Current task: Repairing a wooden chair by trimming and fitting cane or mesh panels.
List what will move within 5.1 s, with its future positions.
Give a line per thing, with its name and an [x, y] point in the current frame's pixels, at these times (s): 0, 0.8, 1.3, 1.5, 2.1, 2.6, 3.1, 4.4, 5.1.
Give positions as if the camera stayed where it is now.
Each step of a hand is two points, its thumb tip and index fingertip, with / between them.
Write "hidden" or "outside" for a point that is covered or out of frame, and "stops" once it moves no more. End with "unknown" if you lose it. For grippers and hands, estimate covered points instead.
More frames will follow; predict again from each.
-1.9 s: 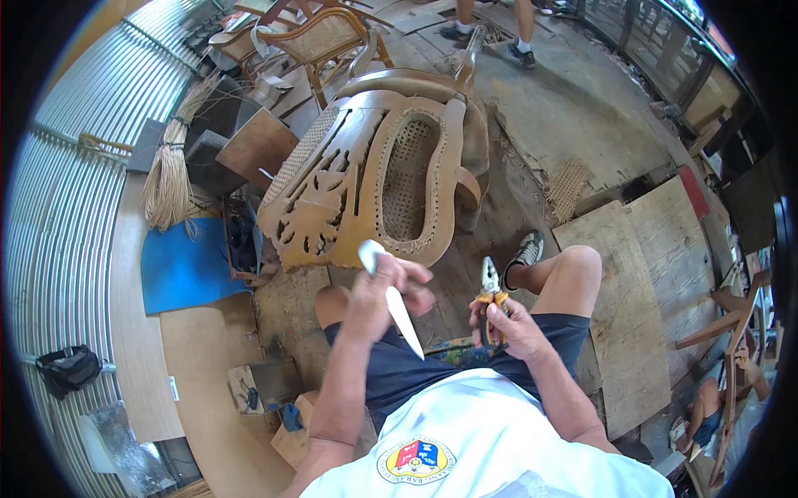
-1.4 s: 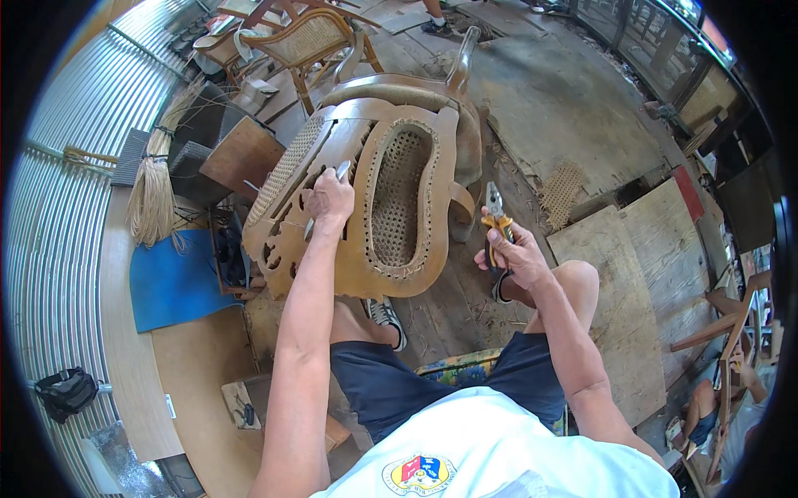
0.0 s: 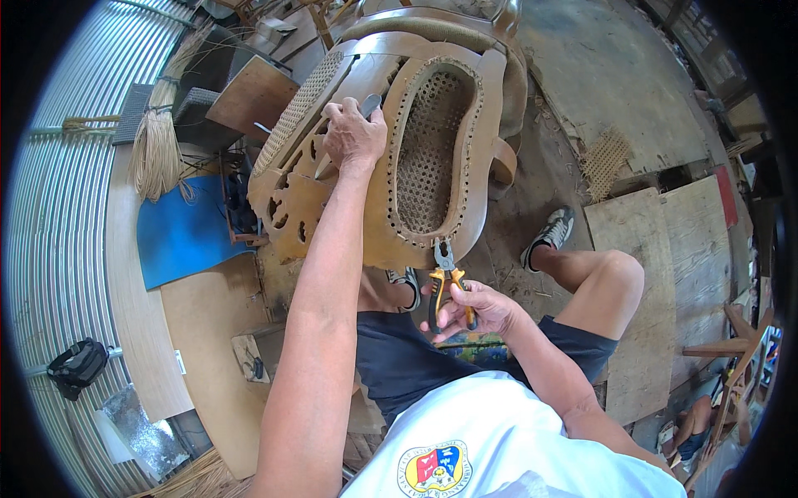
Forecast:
yellow-handled pliers: [448, 276] [448, 277] [448, 277] [451, 275] [456, 272] [457, 277] [452, 277] [458, 297] [452, 284]
right hand: [456, 284]/[427, 292] [428, 306]/[439, 308] [443, 300]/[439, 305] [451, 289]/[442, 305] [457, 283]/[442, 289] [456, 288]/[434, 286] [452, 290]/[430, 288] [464, 301]/[436, 310] [458, 289]/[431, 297]

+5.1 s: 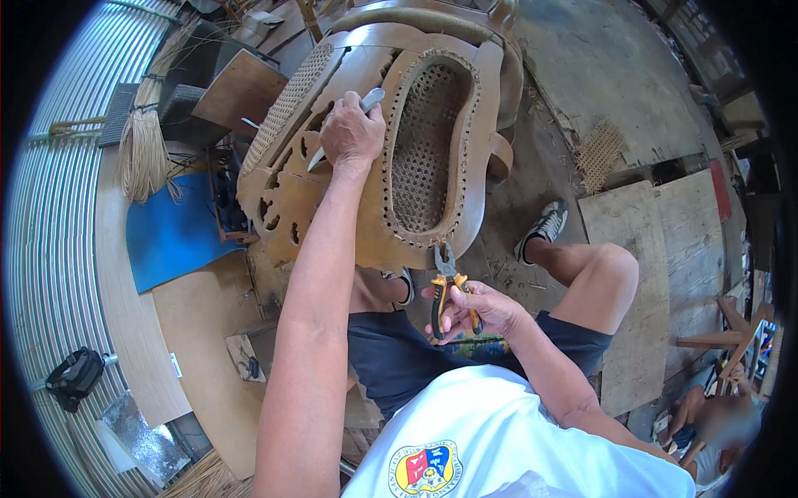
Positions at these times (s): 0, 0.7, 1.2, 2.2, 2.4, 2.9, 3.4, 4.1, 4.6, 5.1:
yellow-handled pliers: [449, 281] [448, 277] [456, 272] [644, 305] [635, 344] [463, 307] [438, 279] [451, 283] [474, 252] [455, 203]
right hand: [456, 287]/[428, 294] [452, 278]/[425, 300] [442, 294]/[453, 305] [637, 331]/[643, 319] [616, 351]/[608, 349] [475, 312]/[446, 322] [451, 281]/[420, 296] [449, 298]/[444, 312] [495, 258]/[496, 243] [465, 184]/[452, 179]

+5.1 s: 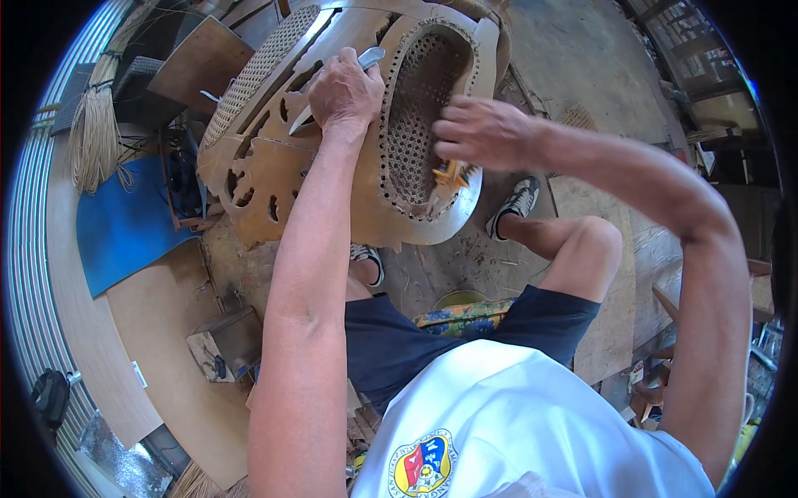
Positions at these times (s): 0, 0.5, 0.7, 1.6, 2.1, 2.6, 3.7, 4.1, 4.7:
yellow-handled pliers: [451, 176] [572, 326] [580, 295] [417, 265] [406, 255] [416, 252] [602, 243] [602, 116] [565, 119]
silver knife: [335, 91] [329, 90] [326, 89] [327, 90] [327, 94] [330, 91] [339, 88] [433, 88] [552, 67]
carved wooden chair with cane panels: [365, 110] [365, 104] [368, 104] [370, 102] [368, 105] [372, 102] [388, 91] [424, 80] [424, 80]
thin cane strand: hidden hidden hidden hidden hidden hidden [596, 176] [623, 64] [572, 84]
left hand: [370, 64]/[350, 66] [366, 65]/[345, 67] [365, 63]/[343, 66] [363, 64]/[343, 69] [364, 64]/[344, 71] [365, 64]/[344, 69] [367, 63]/[349, 68] [463, 75]/[445, 87] [575, 72]/[568, 81]
right hand: [462, 157]/[451, 150] [559, 342]/[556, 328] [575, 306]/[565, 304] [429, 277]/[408, 290] [411, 264]/[383, 281] [418, 260]/[407, 281] [588, 251]/[585, 250] [594, 122]/[589, 120] [564, 126]/[545, 121]

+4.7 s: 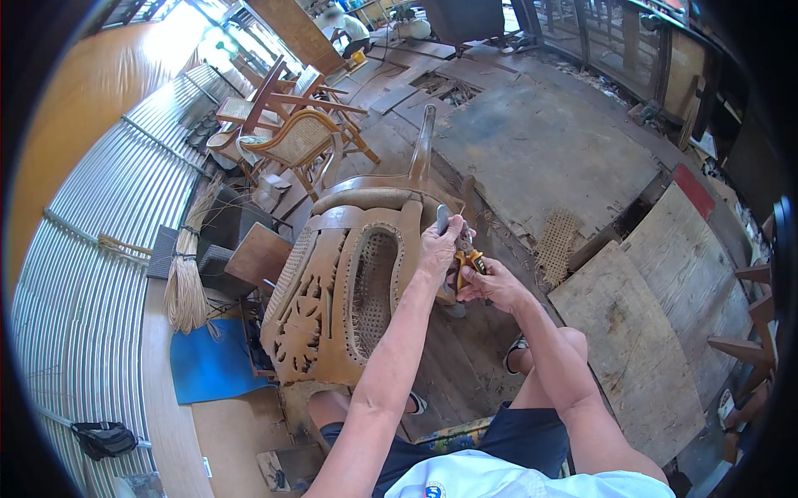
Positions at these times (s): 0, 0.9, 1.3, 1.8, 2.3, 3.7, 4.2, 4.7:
yellow-handled pliers: [469, 259] [512, 277] [493, 266] [482, 246] [523, 257] [456, 383] [576, 313] [549, 313]
silver knife: [443, 224] [324, 320] [314, 303] [316, 305] [316, 293] [315, 292] [313, 293] [298, 296]
carved wooden chair with cane panels: [349, 281] [349, 281] [341, 290] [338, 279] [342, 300] [356, 282] [368, 272] [364, 276]
left hand: [461, 216]/[465, 225] [343, 308]/[334, 320] [328, 286]/[321, 294] [337, 288]/[324, 294] [346, 276]/[328, 284] [329, 276]/[318, 282] [322, 281]/[312, 292] [309, 287]/[300, 298]
right hand: [465, 267]/[456, 268] [510, 284]/[509, 286] [487, 258]/[482, 267] [477, 252]/[478, 257] [514, 263]/[513, 268] [456, 392]/[450, 389] [568, 311]/[571, 317] [543, 307]/[538, 322]

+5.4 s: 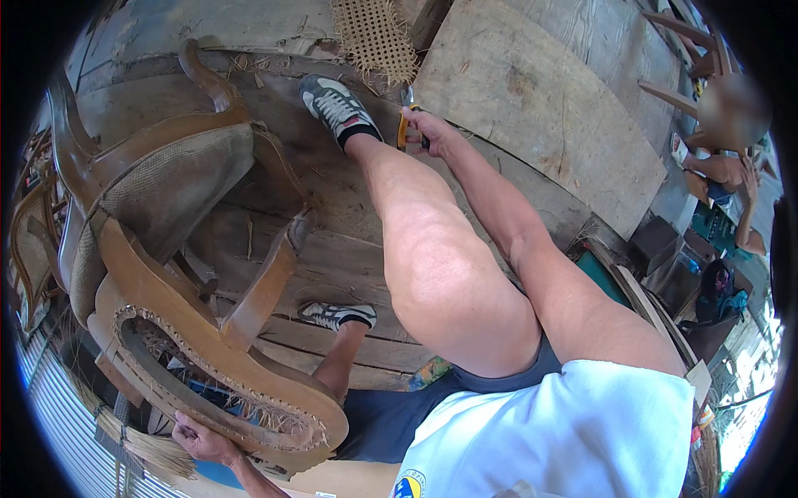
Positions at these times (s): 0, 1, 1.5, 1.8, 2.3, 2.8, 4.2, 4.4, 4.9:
yellow-handled pliers: [409, 117] [536, 254] [563, 224] [590, 193] [388, 291] [391, 285] [397, 281] [405, 286] [242, 432]
silver knife: [187, 432] [181, 400] [175, 376] [197, 411] hidden outside hidden outside [180, 392]
carved wooden chair with cane panels: [181, 324] [185, 311] [188, 341] [190, 382] outside outside outside outside [196, 364]
loose piece of woven cane mesh: [372, 35] [524, 189] hidden hidden hidden hidden hidden hidden hidden
left hand: [179, 413]/[188, 421] [171, 387]/[176, 394] [171, 377]/[172, 380] [172, 404]/[179, 402] unknown
right hand: [401, 106]/[398, 118] [524, 253]/[531, 257] [547, 251]/[550, 246] [573, 206]/[570, 212] [379, 318]/[380, 308] [384, 308]/[398, 302] [396, 306]/[391, 292] [400, 312]/[389, 293] [244, 427]/[262, 440]

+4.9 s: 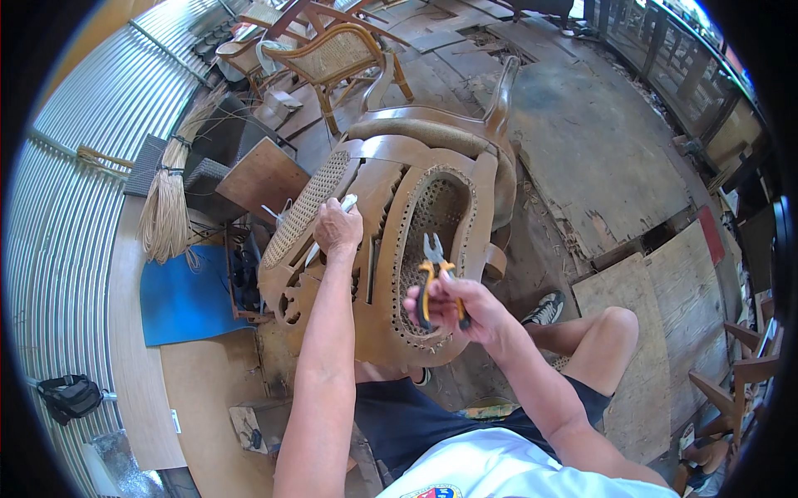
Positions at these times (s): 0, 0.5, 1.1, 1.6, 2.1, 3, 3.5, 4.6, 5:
yellow-handled pliers: [436, 270] [413, 229] [420, 224] [415, 248] [568, 275] [475, 308] [540, 338] [454, 374] [445, 371]
silver knife: [330, 228] [331, 229] [348, 210] [344, 222] stops
left hand: [348, 202]/[335, 209] [354, 201]/[336, 210] [369, 196]/[349, 202] [391, 192]/[353, 187] stops
right hand: [447, 270]/[430, 289] [423, 221]/[412, 243] [425, 219]/[417, 237] [416, 246]/[412, 269] [568, 282]/[553, 288] [489, 305]/[476, 319] [547, 346]/[525, 350] [471, 378]/[460, 390] [461, 372]/[445, 387]

